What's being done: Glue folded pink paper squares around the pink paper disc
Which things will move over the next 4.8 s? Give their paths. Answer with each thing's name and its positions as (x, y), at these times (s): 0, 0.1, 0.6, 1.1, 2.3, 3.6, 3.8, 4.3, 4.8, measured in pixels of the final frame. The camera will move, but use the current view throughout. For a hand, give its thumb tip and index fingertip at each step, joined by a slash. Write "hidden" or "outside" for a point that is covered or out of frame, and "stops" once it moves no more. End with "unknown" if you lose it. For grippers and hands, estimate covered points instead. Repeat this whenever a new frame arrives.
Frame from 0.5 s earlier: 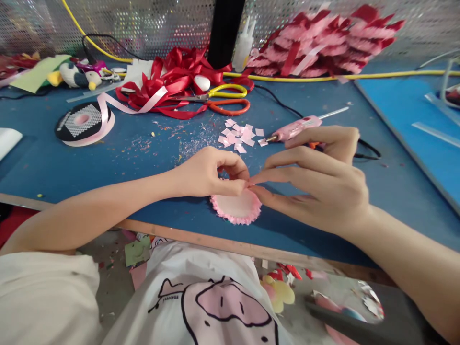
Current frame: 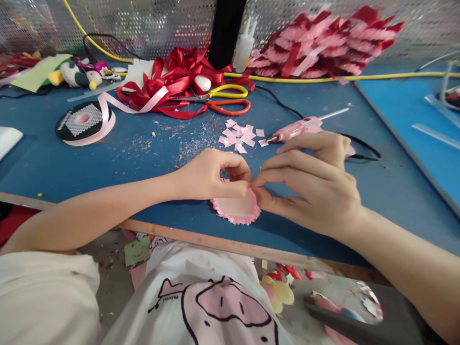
pink hot glue gun: (303, 127) (303, 127) (303, 127) (303, 127) (303, 127) (303, 127) (307, 128) (310, 114) (298, 143)
small pink paper square: (250, 186) (252, 187) (252, 176) (249, 172) (254, 167) (231, 155) (232, 155) (233, 156) (236, 161)
left hand: (242, 189)/(241, 191) (245, 187)/(243, 188) (248, 183)/(245, 161) (244, 181)/(238, 159) (248, 171)/(237, 154) (220, 157)/(220, 152) (221, 156)/(222, 155) (226, 160)/(225, 156) (226, 164)/(228, 159)
right hand: (251, 178)/(255, 185) (252, 177)/(256, 183) (257, 172)/(256, 172) (246, 177)/(253, 164) (255, 165)/(259, 168) (303, 135)/(321, 138) (300, 143)/(321, 150) (282, 141)/(299, 123) (282, 155)/(286, 131)

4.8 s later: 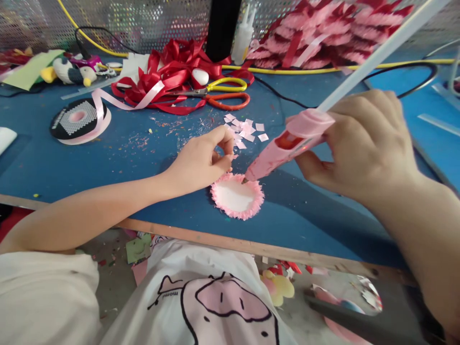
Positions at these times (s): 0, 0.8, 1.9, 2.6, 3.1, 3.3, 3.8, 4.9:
pink hot glue gun: (298, 136) (297, 140) (318, 119) stops
small pink paper square: (234, 157) (235, 161) (239, 158) (249, 167) (251, 173) (246, 177) stops
left hand: (224, 161)/(226, 155) (226, 163)/(228, 158) (233, 158)/(222, 156) (252, 167)/(226, 155) (235, 176)/(237, 160) (222, 190)/(241, 174) stops
right hand: (282, 150)/(286, 125) (292, 146)/(282, 131) (301, 127)/(324, 122) (249, 170)/(258, 167) (255, 167)/(256, 167) (256, 173)/(249, 179) (252, 174)/(252, 181) (252, 178)/(254, 183)

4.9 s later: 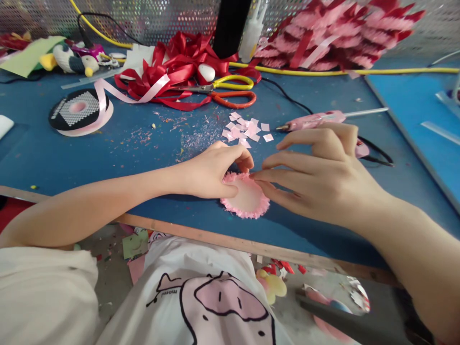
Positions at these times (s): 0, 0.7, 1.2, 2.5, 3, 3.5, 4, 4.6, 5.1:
small pink paper square: (245, 144) (245, 144) (245, 144) (245, 144) (245, 144) (232, 149) (233, 148) (248, 158) (250, 160)
left hand: (225, 189)/(246, 174) (224, 187)/(251, 174) (224, 185)/(251, 175) (234, 178)/(249, 168) (216, 137)/(225, 137) (227, 150)/(227, 148) (229, 143)/(227, 150) (249, 154)/(241, 160) (241, 154)/(241, 169)
right hand: (256, 177)/(257, 182) (255, 176)/(257, 182) (257, 177)/(256, 186) (289, 146)/(284, 159) (307, 136)/(286, 128) (316, 152)/(284, 138) (281, 145)/(267, 141) (253, 161)/(251, 160) (258, 162)/(253, 163)

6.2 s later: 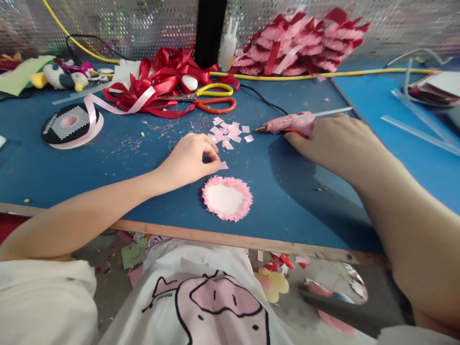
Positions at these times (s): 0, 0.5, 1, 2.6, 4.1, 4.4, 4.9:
pink hot glue gun: (298, 123) (274, 119) (264, 125) hidden (279, 126) stops
small pink paper square: (223, 166) (224, 165) (224, 167) (231, 162) (245, 156) (246, 157) (245, 160)
left hand: (216, 163)/(215, 168) (219, 164)/(214, 169) (216, 163)/(217, 168) (223, 160)/(224, 161) (249, 164)/(240, 159) (246, 162)/(240, 159) (242, 163)/(239, 164)
right hand: (289, 135)/(302, 141) (264, 145)/(290, 132) (262, 145)/(283, 139) unknown

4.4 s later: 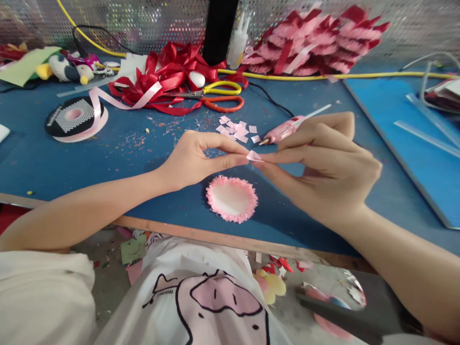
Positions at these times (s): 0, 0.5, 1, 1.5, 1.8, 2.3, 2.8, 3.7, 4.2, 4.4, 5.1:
small pink paper square: (254, 156) (253, 160) (249, 166) (241, 169) (244, 167) (240, 174) (239, 175) (244, 170) (238, 167) (242, 165) (241, 160)
left hand: (253, 162)/(246, 158) (249, 162)/(246, 163) (241, 163)/(243, 168) (233, 165)/(235, 171) (238, 166)/(237, 169) (233, 177)/(232, 178) (229, 179)/(233, 180) (238, 172)/(242, 166) (237, 171)/(236, 154) (241, 169)/(232, 149) (249, 166)/(229, 147)
right hand: (254, 161)/(259, 163) (251, 162)/(257, 164) (247, 162)/(251, 164) (242, 168)/(246, 164) (242, 166)/(248, 164) (241, 173)/(243, 171) (239, 174)/(242, 169) (247, 163)/(250, 168) (244, 170)/(249, 168) (237, 172)/(245, 156) (254, 157)/(257, 162)

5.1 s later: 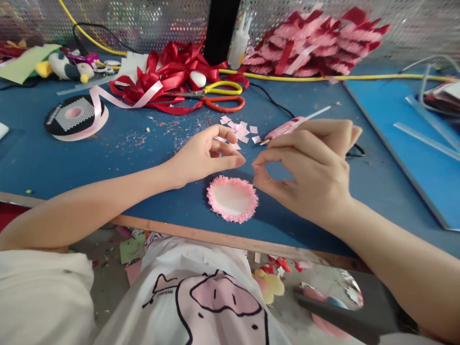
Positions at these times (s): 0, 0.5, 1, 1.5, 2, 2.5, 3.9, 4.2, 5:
pink hot glue gun: (293, 126) (293, 126) (293, 126) (293, 126) (295, 118) (297, 113) (291, 142) (291, 143) (289, 147)
pink frilled paper disc: (232, 198) (232, 198) (232, 198) (228, 188) stops
small pink paper square: (242, 160) (244, 164) (240, 153) (234, 144) (227, 150) (234, 159) stops
left hand: (250, 167)/(230, 147) (241, 169)/(232, 147) (236, 153)/(223, 145) (229, 144)/(215, 143) (219, 149)/(217, 150) (222, 159)/(224, 159) stops
right hand: (255, 157)/(257, 163) (247, 164)/(249, 164) (245, 188)/(247, 172) (244, 198)/(248, 183) unknown

